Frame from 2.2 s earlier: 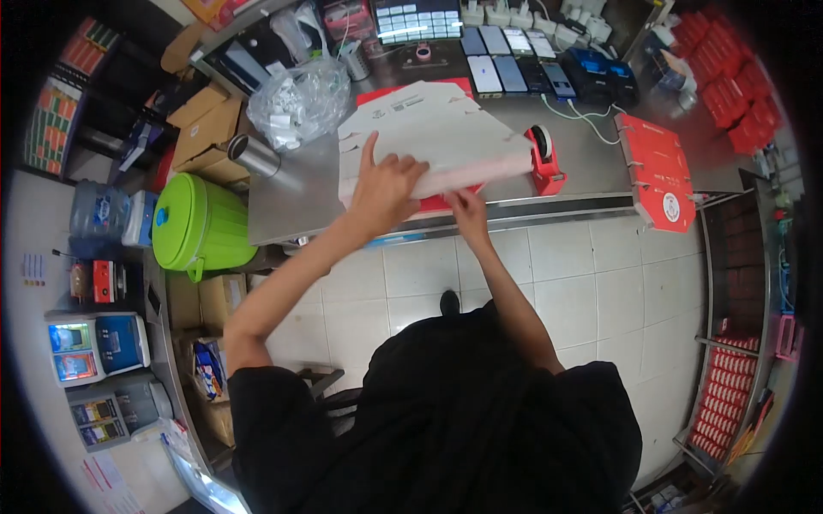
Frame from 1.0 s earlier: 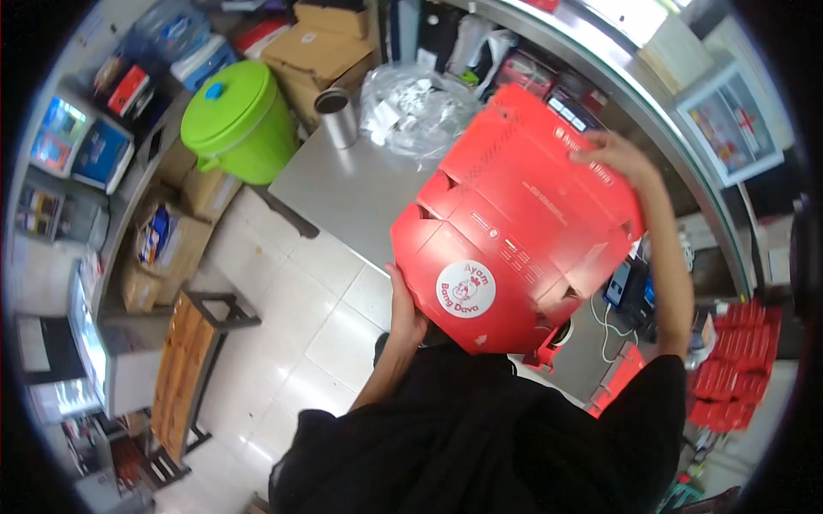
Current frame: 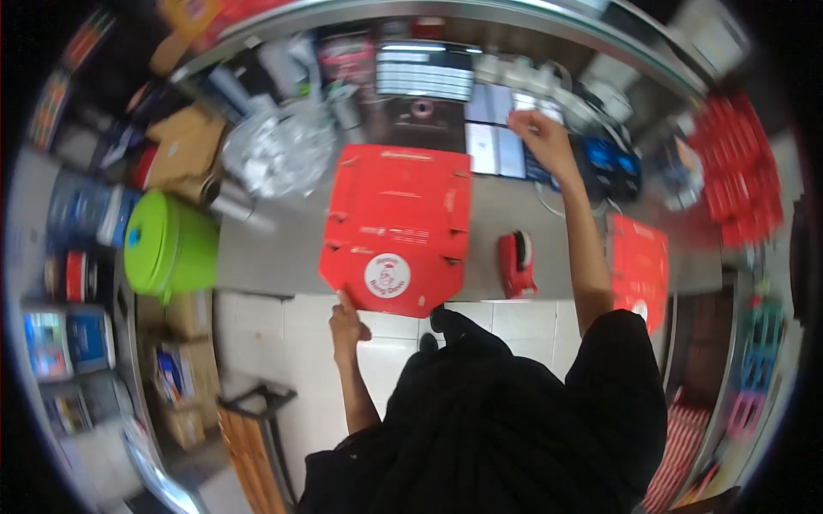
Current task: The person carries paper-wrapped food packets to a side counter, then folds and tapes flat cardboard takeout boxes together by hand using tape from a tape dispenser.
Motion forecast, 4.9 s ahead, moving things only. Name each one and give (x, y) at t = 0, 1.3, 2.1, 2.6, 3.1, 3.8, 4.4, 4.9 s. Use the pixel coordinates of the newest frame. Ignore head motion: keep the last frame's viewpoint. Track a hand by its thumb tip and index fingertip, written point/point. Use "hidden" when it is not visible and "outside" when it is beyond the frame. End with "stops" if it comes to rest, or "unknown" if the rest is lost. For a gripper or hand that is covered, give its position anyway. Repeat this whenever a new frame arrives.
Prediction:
stack of flat red takeout boxes: (397, 229) (395, 144) stops
stack of flat red takeout boxes: (639, 267) (628, 290) (401, 257) (404, 257) (404, 257) (404, 256) (404, 249) (404, 227)
left hand: (361, 316)/(339, 307) (618, 279)/(602, 287) (333, 288)/(335, 298) (321, 361)/(326, 353) (519, 299)/(525, 300) (449, 360)/(445, 355) (388, 350)/(391, 336) (377, 346)/(381, 337)
right hand: (510, 123)/(512, 116) (668, 322)/(659, 317) (469, 277)/(465, 276) (549, 286)/(548, 285) (535, 342)/(533, 339) (454, 398)/(451, 394) (426, 360)/(424, 357) (425, 295)/(434, 279)

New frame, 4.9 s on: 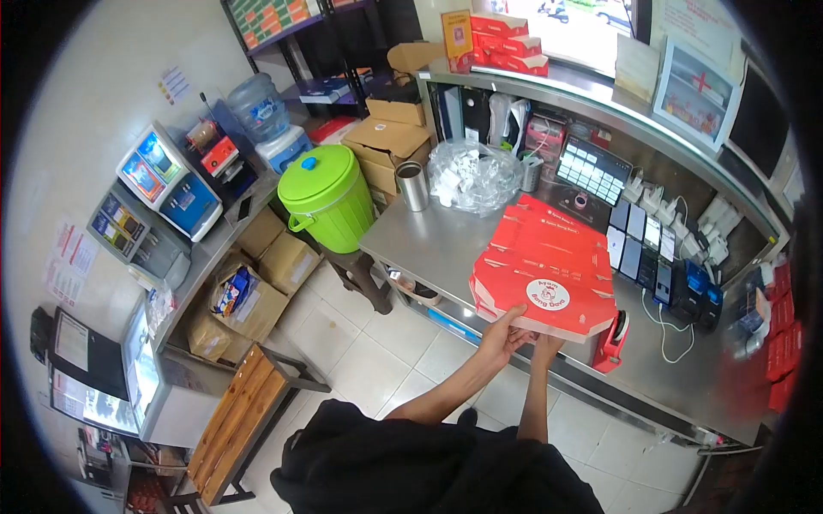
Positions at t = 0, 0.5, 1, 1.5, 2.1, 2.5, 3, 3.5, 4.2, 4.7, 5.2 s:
stack of flat red takeout boxes: (545, 270) (554, 277) (567, 299) (546, 233) (542, 221) (543, 220) (541, 246) (544, 283) (548, 282) (548, 282) (541, 285)
left hand: (522, 307)/(521, 310) (479, 327)/(486, 327) (485, 208)/(518, 231) (489, 236)/(481, 221) (483, 198)/(475, 184) (497, 198)/(481, 182) (484, 235)/(489, 234) (493, 313)/(492, 309) (611, 362)/(606, 365) (615, 391)/(617, 387) (522, 315)/(515, 292)
right hand: (543, 321)/(553, 314) (571, 312)/(576, 301) (689, 276)/(676, 266) (620, 248)/(622, 229) (612, 230)/(617, 215) (606, 233)/(614, 213) (594, 195)/(590, 189) (646, 287)/(647, 284) (603, 410)/(603, 409) (582, 423)/(583, 423) (503, 368)/(501, 369)

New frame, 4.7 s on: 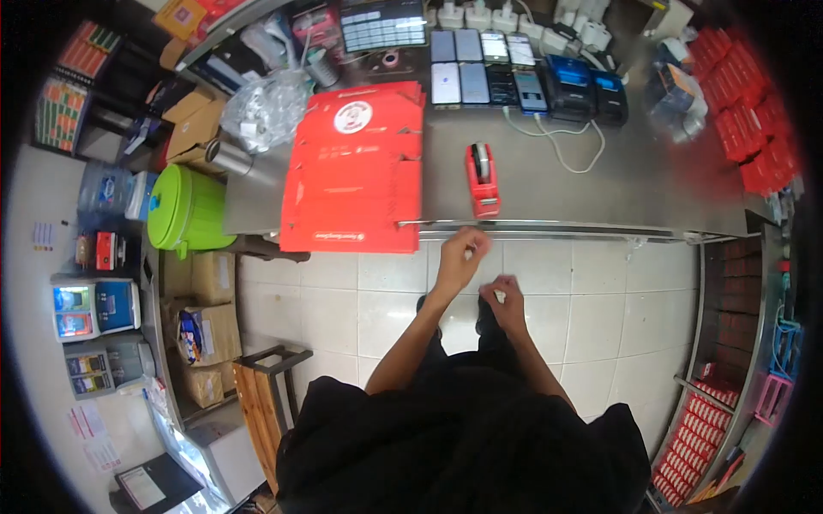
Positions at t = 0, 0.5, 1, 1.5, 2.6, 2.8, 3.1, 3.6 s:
stack of flat red takeout boxes: (354, 170) (349, 177) (355, 170) (349, 154) (313, 162) (338, 145) (356, 143) (360, 149)
left hand: (487, 249)/(487, 244) (325, 226)/(302, 211) (300, 231)/(313, 234) (264, 204)/(278, 207) (236, 124)/(242, 126) (313, 63)/(320, 71) (360, 72)/(364, 68) (365, 65)/(366, 81)
right hand: (481, 292)/(484, 290) (359, 276)/(362, 277) (360, 249)/(364, 251) (388, 185)/(396, 172) (387, 167)/(391, 176) (356, 203)/(359, 205) (332, 199)/(337, 202) (357, 209)/(342, 229)

